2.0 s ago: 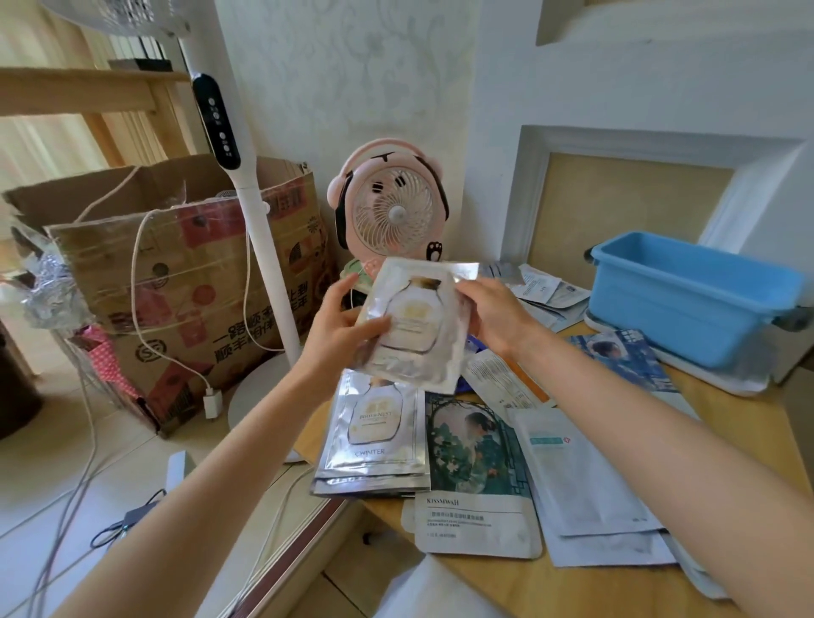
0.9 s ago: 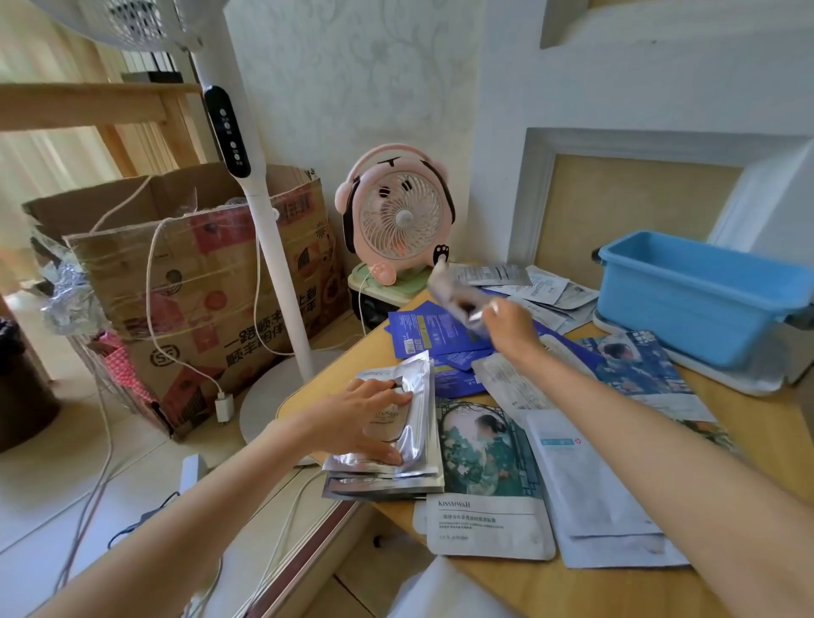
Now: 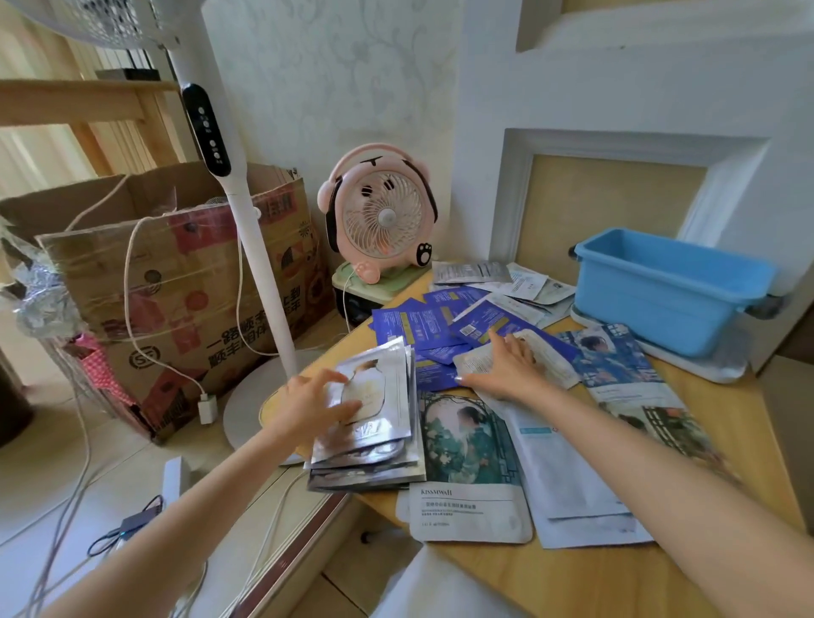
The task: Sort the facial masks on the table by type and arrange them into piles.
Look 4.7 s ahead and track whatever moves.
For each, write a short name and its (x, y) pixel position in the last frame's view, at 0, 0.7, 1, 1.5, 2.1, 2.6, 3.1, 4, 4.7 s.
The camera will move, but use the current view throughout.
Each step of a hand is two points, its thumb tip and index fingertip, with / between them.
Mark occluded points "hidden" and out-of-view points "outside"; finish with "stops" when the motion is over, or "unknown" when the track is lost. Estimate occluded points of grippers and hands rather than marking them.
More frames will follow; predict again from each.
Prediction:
silver mask packet with bottle picture: (366, 398) (400, 394) (400, 394) (400, 394) (400, 394) (400, 394) (400, 394) (400, 394) hidden
orange illustrated mask packet: (524, 358) (516, 316) (522, 277) (623, 285) (695, 470) (682, 452) stops
silver mask packet with bottle picture: hidden (505, 385) (505, 385) (505, 385) (505, 385) (505, 385) (482, 363) (535, 281) (366, 386)
left hand: (359, 402)/(348, 381) (393, 419)/(398, 378) (403, 399)/(397, 374) (560, 311)/(563, 316) (486, 342)/(494, 326) (502, 372)/(496, 331) (476, 373)/(496, 342) (457, 234)/(512, 256) (365, 390)/(351, 364)
right hand: (455, 380)/(491, 330) (509, 307)/(507, 331) (571, 261)/(549, 268) (642, 275)/(606, 287) (668, 432)/(689, 382) (550, 387)/(537, 380) (505, 366)/(497, 357) (579, 272)/(574, 269) (500, 338)/(493, 337)

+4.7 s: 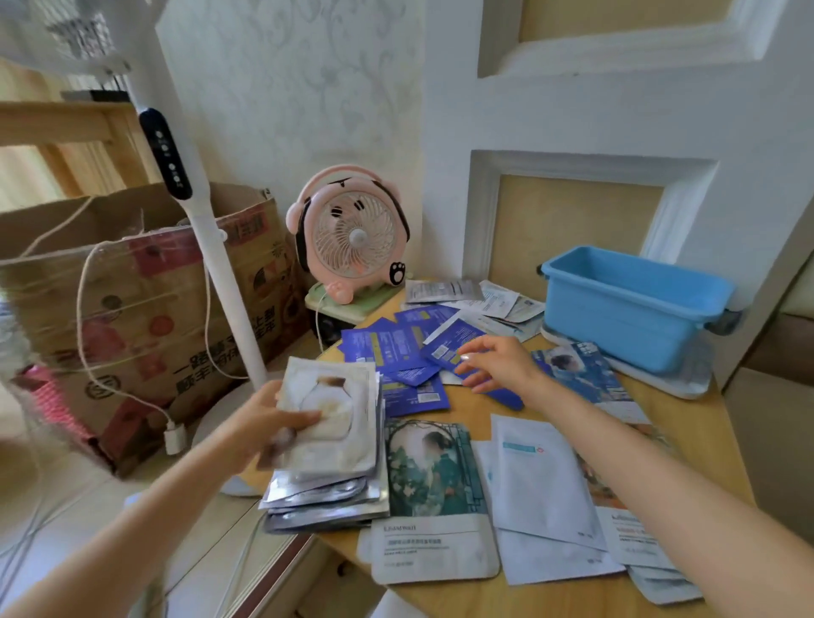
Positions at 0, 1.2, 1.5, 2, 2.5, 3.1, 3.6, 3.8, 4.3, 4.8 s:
silver mask packet with bottle picture: (327, 415) (290, 433) (292, 424) (296, 419) (303, 412) stops
white mask packet with teal label: hidden (474, 327) (474, 327) (474, 327) (474, 327) (474, 327) (468, 325) (476, 301) (501, 318) (468, 377)
purple mask packet: (468, 357) (468, 357) (468, 357) (468, 357) (468, 352) (406, 363) stops
left hand: (326, 419)/(314, 391) (272, 432)/(256, 423) (285, 432)/(275, 411) (291, 421)/(282, 377) (288, 405)/(283, 383) (403, 309)/(385, 310) (428, 406)/(427, 367) (436, 399)/(426, 372) (484, 308)/(471, 299) (450, 358)/(444, 346)
right hand: (465, 360)/(459, 359) (294, 468)/(299, 406) (278, 485)/(287, 401) (270, 479)/(293, 403) (448, 385)/(476, 335) (392, 362)/(404, 371) (469, 360)/(468, 336) (500, 314)/(494, 329) (532, 394)/(523, 379) (514, 481)/(501, 416)

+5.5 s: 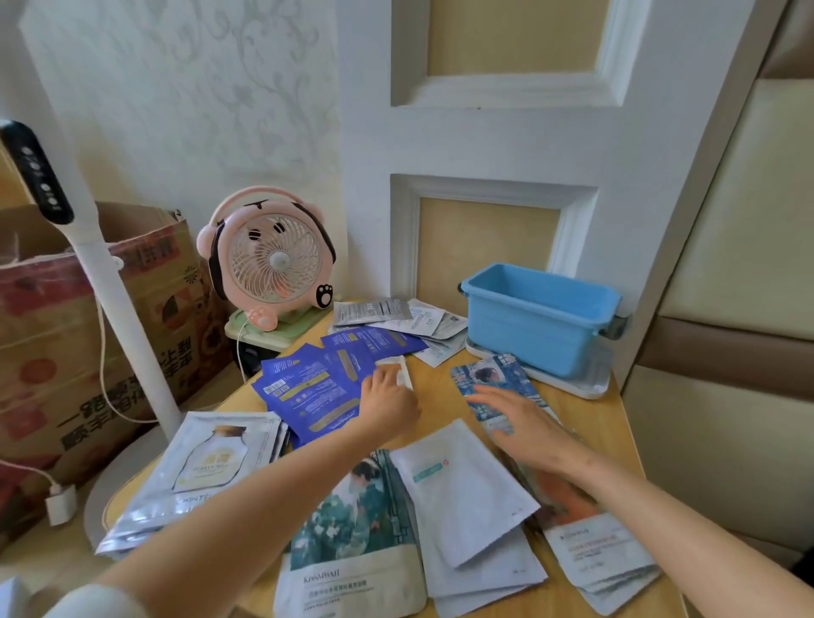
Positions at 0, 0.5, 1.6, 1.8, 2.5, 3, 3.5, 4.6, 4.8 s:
white mask packet with teal label: (462, 491) (462, 493) (467, 515) stops
orange illustrated mask packet: (397, 372) hidden (583, 491) (585, 507) (576, 512) stops
silver mask packet with bottle picture: hidden hidden (420, 320) (420, 320) (419, 323) (444, 359) (380, 348) (203, 477) (203, 472)
left hand: (418, 403)/(414, 396) (405, 370)/(409, 357) (407, 385)/(414, 389) (404, 386)/(406, 384) (401, 336)/(399, 335) (394, 280)/(395, 284) (363, 342)/(367, 336) (234, 524)/(265, 441) (230, 528)/(266, 440)
right hand: (488, 430)/(462, 395) (440, 433)/(419, 421) (585, 459)/(581, 457) (578, 479)/(597, 472) (547, 408)/(551, 413) (499, 314)/(478, 322) (414, 365)/(400, 356) (428, 374)/(436, 350) (422, 364)/(441, 349)

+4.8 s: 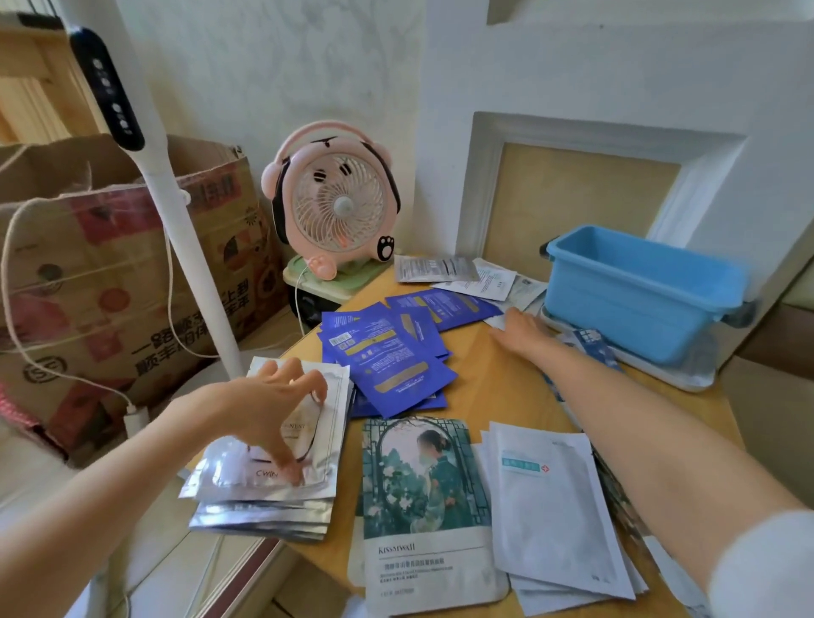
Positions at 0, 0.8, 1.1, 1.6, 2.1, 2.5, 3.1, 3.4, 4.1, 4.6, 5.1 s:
white mask packet with teal label: (509, 319) (497, 304) (484, 355) (541, 477) stops
silver mask packet with bottle picture: (436, 269) (436, 269) (436, 269) (436, 269) (436, 269) (430, 267) (429, 268) (422, 302) (513, 331) (517, 307) (493, 363)
white mask packet with teal label: (485, 282) (485, 282) (485, 282) (485, 282) (485, 282) (488, 279) (486, 277) (485, 324) (514, 359) (551, 404) (504, 374)
blue illustrated mask packet: hidden hidden hidden hidden (529, 294) (528, 296) (527, 301) (526, 304) (640, 456) stops
left hand: (301, 482)/(334, 396) (391, 386)/(375, 344) (477, 372)/(473, 349) (504, 443)/(486, 422) (458, 323)/(449, 297) (473, 310)/(454, 256) (463, 275)/(461, 275) (457, 346)/(462, 329) (480, 289)/(490, 303) (509, 308)/(490, 294) (465, 287)/(487, 325)
right hand: (492, 331)/(512, 317) (546, 275)/(534, 269) (513, 332)/(503, 311) (560, 456)/(578, 443) (523, 342)/(520, 324) (486, 318)/(499, 279) (508, 289)/(497, 287) (516, 344)/(502, 342) (541, 335)/(547, 308) (533, 359)/(525, 335) (539, 322)/(532, 310)

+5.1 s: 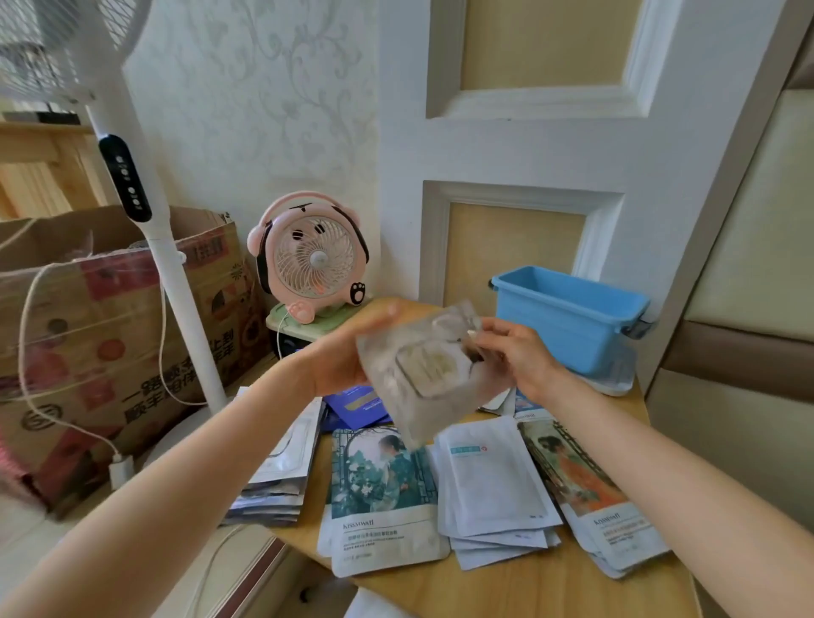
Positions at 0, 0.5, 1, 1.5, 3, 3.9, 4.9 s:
silver mask packet with bottle picture: (430, 370) (266, 422) (278, 417) stops
white mask packet with teal label: (450, 386) (433, 378) (434, 377) (478, 372) (495, 476) stops
blue illustrated mask packet: (500, 400) (500, 400) (500, 400) (500, 400) (490, 369) (555, 361) (494, 371)
blue illustrated mask packet: hidden hidden hidden (426, 385) (426, 385) (464, 378) (409, 298)
left hand: (403, 311)/(425, 341) (249, 425)/(233, 406) (299, 458)/(310, 406) (311, 464)/(306, 404) (457, 366)/(432, 304) (450, 389)/(453, 378) (378, 313)/(394, 314)
right hand: (469, 339)/(463, 330) (447, 417)/(461, 373) (477, 396)/(460, 384) (484, 315)/(480, 319) (479, 305)/(475, 308) (584, 349)/(576, 345) (522, 381)/(526, 373)

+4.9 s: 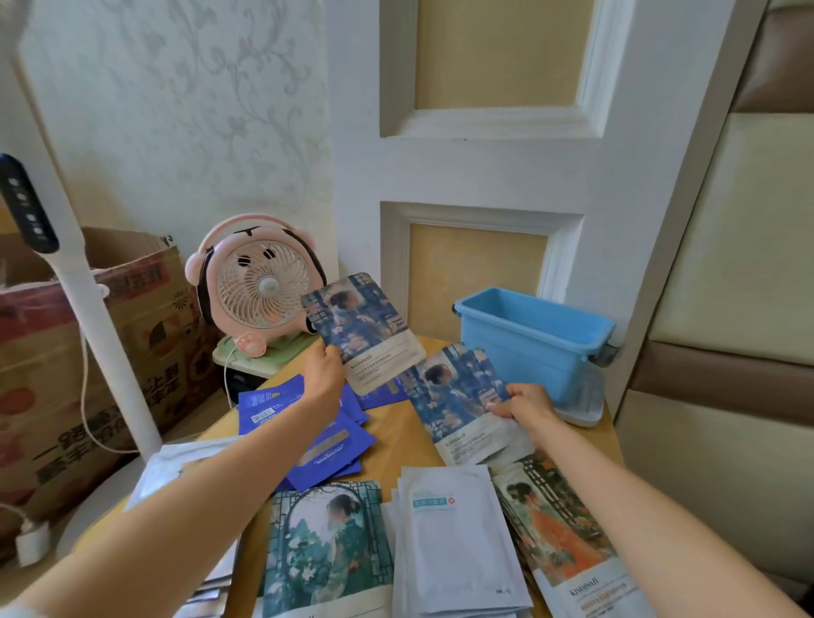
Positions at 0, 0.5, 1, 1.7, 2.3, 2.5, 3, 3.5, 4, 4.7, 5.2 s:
blue illustrated mask packet: (460, 405) (473, 433) hidden hidden hidden hidden hidden hidden hidden hidden hidden
blue illustrated mask packet: (362, 333) (464, 390) (475, 407) (486, 410) stops
purple mask packet: (318, 443) (318, 443) (318, 443) (340, 418) (417, 425) (414, 424) (417, 440) hidden hidden hidden hidden
purple mask packet: hidden hidden hidden hidden (316, 395) (312, 397) (376, 356) (409, 420) (400, 429) stops
purple mask packet: hidden hidden hidden hidden (344, 431) (344, 431) (344, 431) (305, 409) (368, 356) (398, 345) (436, 399)
left hand: (329, 349)/(346, 351) (412, 375)/(406, 380) (321, 409)/(275, 387) (312, 383)/(295, 381) (359, 429)/(331, 393) (331, 421)/(312, 407) (376, 348)/(379, 353) (366, 441)/(336, 405) (337, 308)/(343, 320) (332, 322)/(342, 338) (363, 472)/(350, 422)
right hand: (489, 416)/(493, 405) (472, 389)/(483, 374) (432, 438)/(428, 413) (401, 392)/(395, 389) (439, 429)/(439, 387) (432, 422)/(414, 409) (409, 370)/(405, 368) (437, 424)/(438, 377) (410, 381)/(422, 355) (446, 346)/(438, 347) (435, 405)/(439, 382)

